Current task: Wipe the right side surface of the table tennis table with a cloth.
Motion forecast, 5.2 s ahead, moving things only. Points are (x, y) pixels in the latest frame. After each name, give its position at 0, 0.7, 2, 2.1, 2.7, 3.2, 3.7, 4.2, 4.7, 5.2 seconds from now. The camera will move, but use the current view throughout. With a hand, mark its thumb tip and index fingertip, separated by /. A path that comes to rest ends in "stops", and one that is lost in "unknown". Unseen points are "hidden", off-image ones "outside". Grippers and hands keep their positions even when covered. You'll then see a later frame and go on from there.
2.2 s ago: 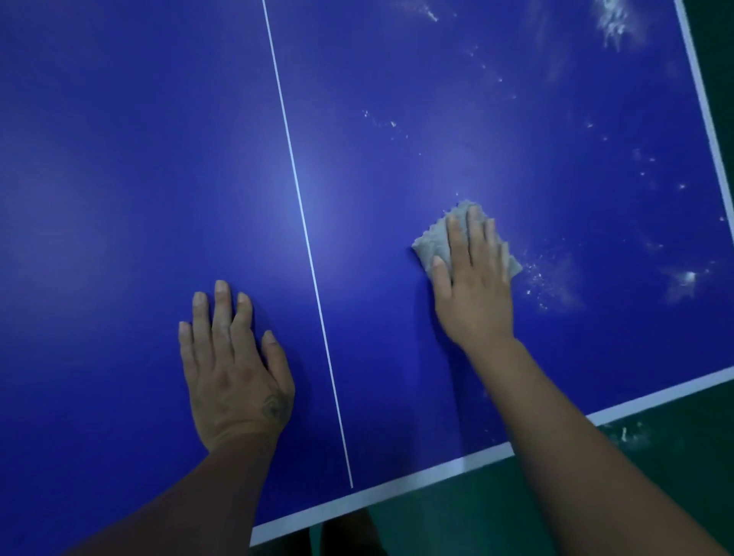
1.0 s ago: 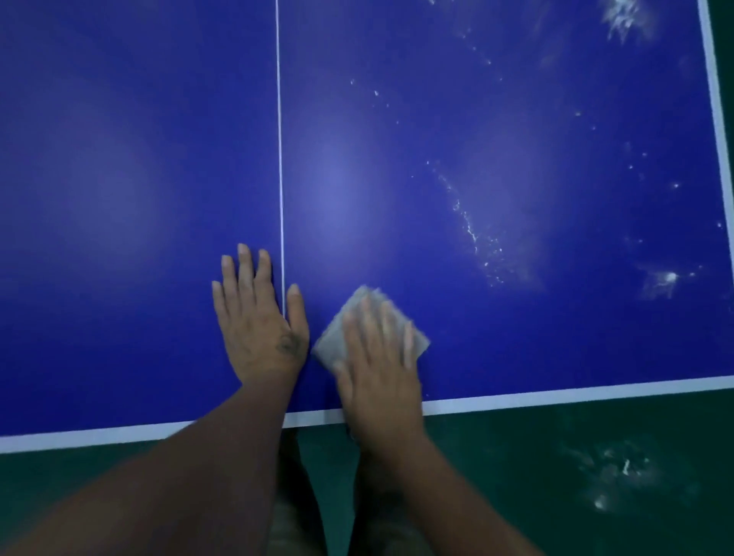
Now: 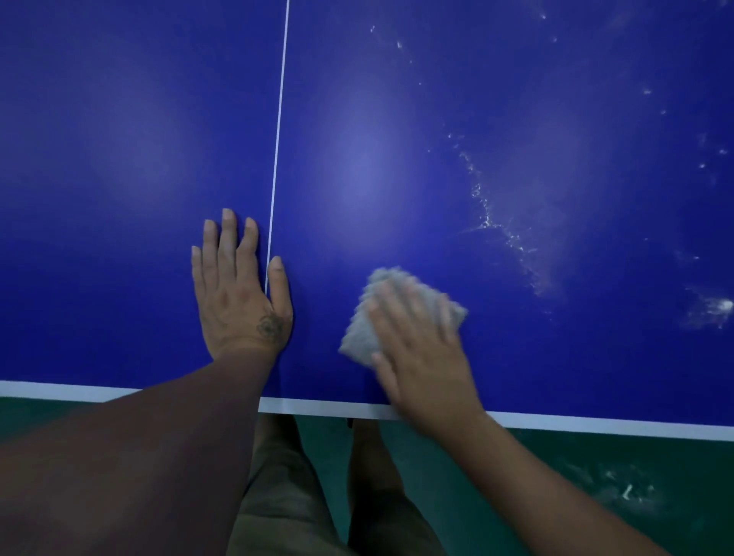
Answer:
grey cleaning cloth: (401, 326) (428, 153) (362, 181) (383, 245) (383, 178) (475, 69) (495, 285) (489, 256) (565, 108) (594, 231)
left hand: (268, 256)/(237, 220) (269, 256)/(237, 221) (266, 266)/(240, 228) (268, 266)/(240, 228) (268, 264)/(236, 225) (270, 259)/(237, 221) (379, 204)/(330, 179) (377, 209)/(337, 183) stops
right hand: (380, 347)/(379, 294) (397, 163)/(419, 107) (357, 213)/(340, 151) (384, 281)/(354, 217) (348, 197)/(357, 140) (435, 84)/(458, 27) (462, 311)/(461, 255) (452, 281)/(465, 220) (523, 119)/(550, 65) (551, 237)/(577, 187)

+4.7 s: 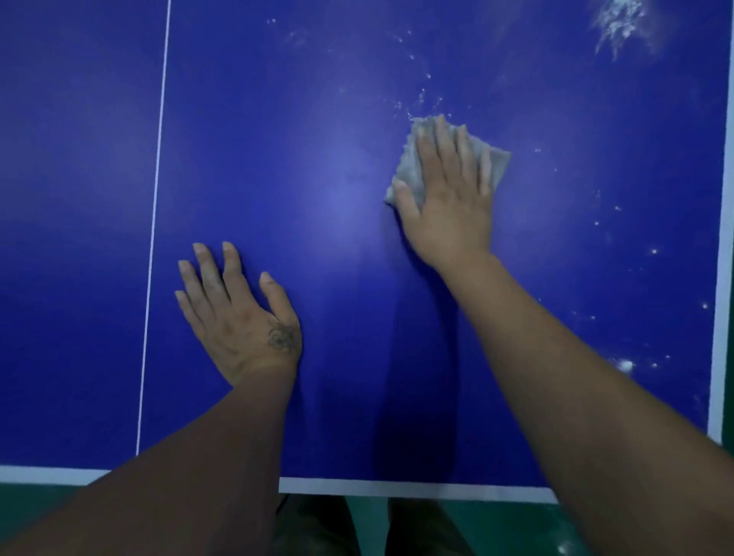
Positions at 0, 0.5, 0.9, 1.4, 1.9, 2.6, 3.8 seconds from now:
grey cleaning cloth: (446, 171) (480, 295) (449, 395) (519, 438) (608, 312) (717, 432) (602, 467)
left hand: (256, 277)/(213, 250) (257, 277)/(214, 250) (269, 277)/(230, 251) (462, 283)/(431, 239) (460, 282)/(433, 239) (458, 282)/(434, 237) (475, 324)/(443, 280)
right hand: (404, 182)/(430, 128) (438, 301)/(463, 250) (406, 398)/(441, 349) (475, 443)/(508, 397) (560, 313)/(608, 266) (684, 416)/(732, 395) (557, 469)/(597, 427)

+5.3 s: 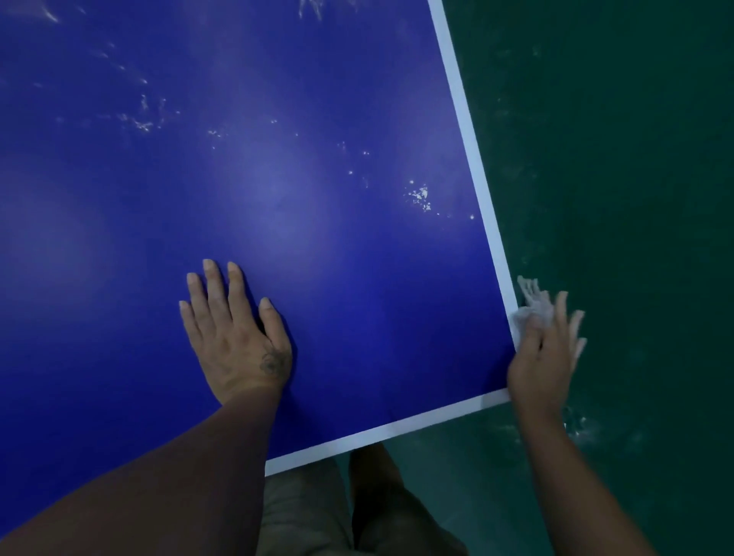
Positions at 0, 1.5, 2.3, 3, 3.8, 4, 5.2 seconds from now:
grey cleaning cloth: (536, 315) (440, 336) (464, 265) (410, 197) (393, 132) (453, 200) (348, 131)
left hand: (256, 301)/(218, 268) (259, 313)/(221, 293) (340, 290)/(283, 292) (337, 294)/(283, 293) (333, 293)/(280, 292) (319, 289)/(273, 295) (289, 263)/(249, 293)
right hand: (536, 315)/(537, 293) (416, 357)/(419, 306) (449, 296)/(429, 248) (413, 218)/(373, 194) (394, 155)/(359, 116) (458, 222)/(417, 199) (349, 155)/(311, 119)

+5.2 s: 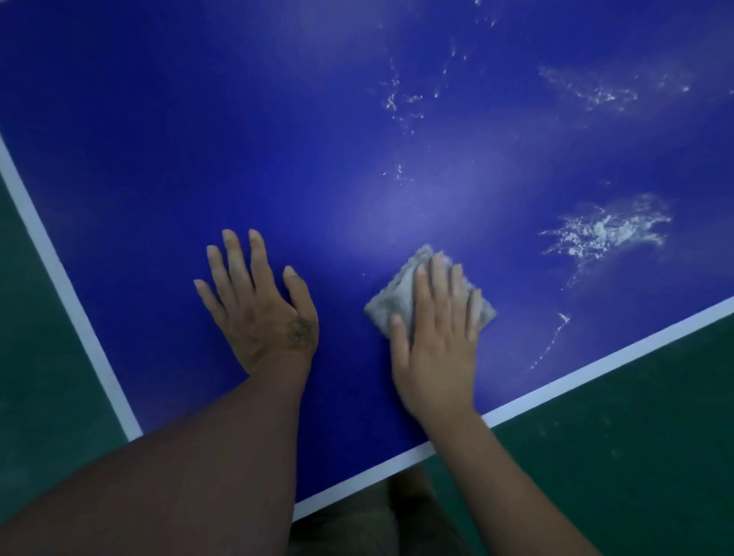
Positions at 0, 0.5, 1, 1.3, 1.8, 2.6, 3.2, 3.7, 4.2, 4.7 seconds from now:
grey cleaning cloth: (430, 306) (458, 209) (435, 185) (361, 209) (391, 160) (428, 14) outside outside (297, 16) outside
left hand: (280, 271)/(240, 237) (279, 271)/(241, 236) (276, 274)/(241, 238) (276, 274)/(240, 238) (242, 199)/(216, 176) (272, 122)/(240, 88) stops
right hand: (406, 311)/(433, 266) (435, 212)/(457, 162) (417, 185)/(435, 137) (335, 222)/(331, 172) (378, 187)/(365, 126) (396, 21)/outside outside outside (270, 38)/outside outside

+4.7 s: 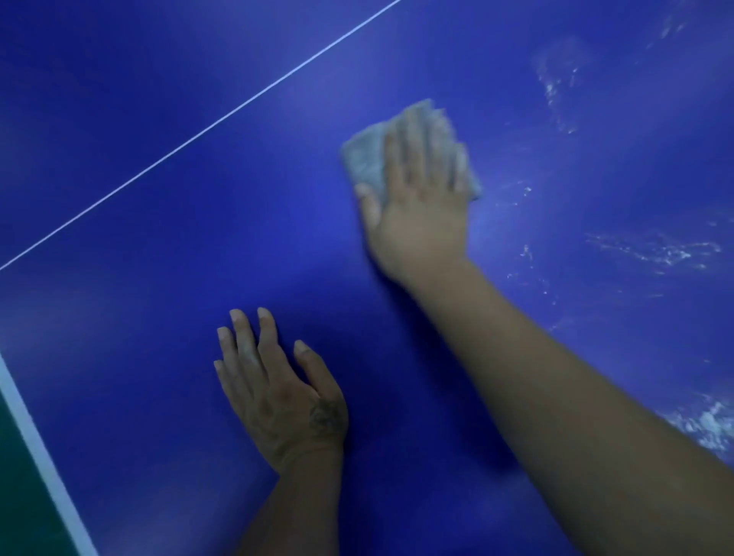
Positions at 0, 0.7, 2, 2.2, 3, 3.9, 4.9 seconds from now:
grey cleaning cloth: (412, 170) (427, 247) (493, 416) (528, 449) (665, 343) outside (712, 429)
left hand: (290, 347)/(253, 317) (291, 347)/(253, 317) (306, 367)/(269, 333) (413, 445)/(377, 397) (434, 452)/(417, 400) (432, 452)/(417, 403) (438, 454)/(419, 404)
right hand: (367, 184)/(402, 124) (408, 261)/(416, 200) (466, 439)/(480, 370) (506, 470)/(506, 402) (616, 340)/(650, 282) outside/(535, 544) (675, 422)/(701, 363)

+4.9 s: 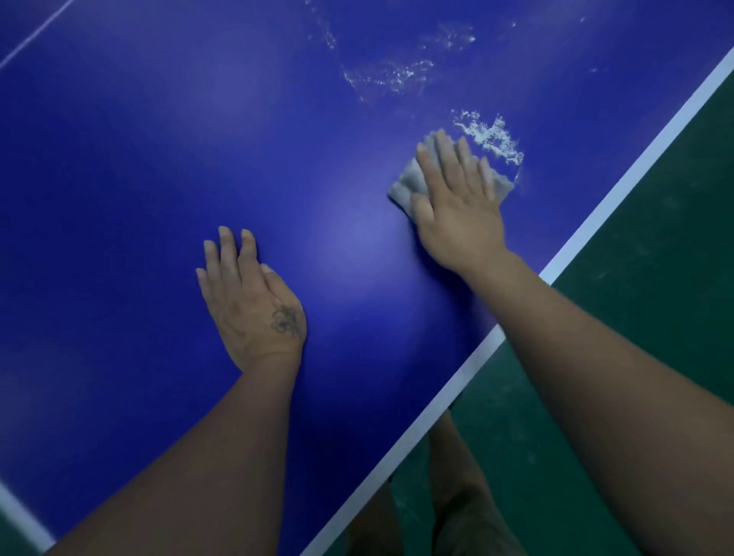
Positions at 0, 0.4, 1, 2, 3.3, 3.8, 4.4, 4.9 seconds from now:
grey cleaning cloth: (450, 188) (393, 343) (478, 280) (418, 121) (630, 143) (510, 202) (578, 171) (519, 209)
left hand: (255, 267)/(233, 236) (257, 260)/(237, 240) (343, 171)/(300, 152) (330, 182)/(302, 156) stops
right hand: (422, 189)/(428, 141) (367, 364)/(355, 308) (451, 301)/(446, 241) (392, 130)/(411, 81) (605, 131)/(658, 106) (480, 214)/(505, 162) (549, 186)/(561, 134) (489, 231)/(494, 176)

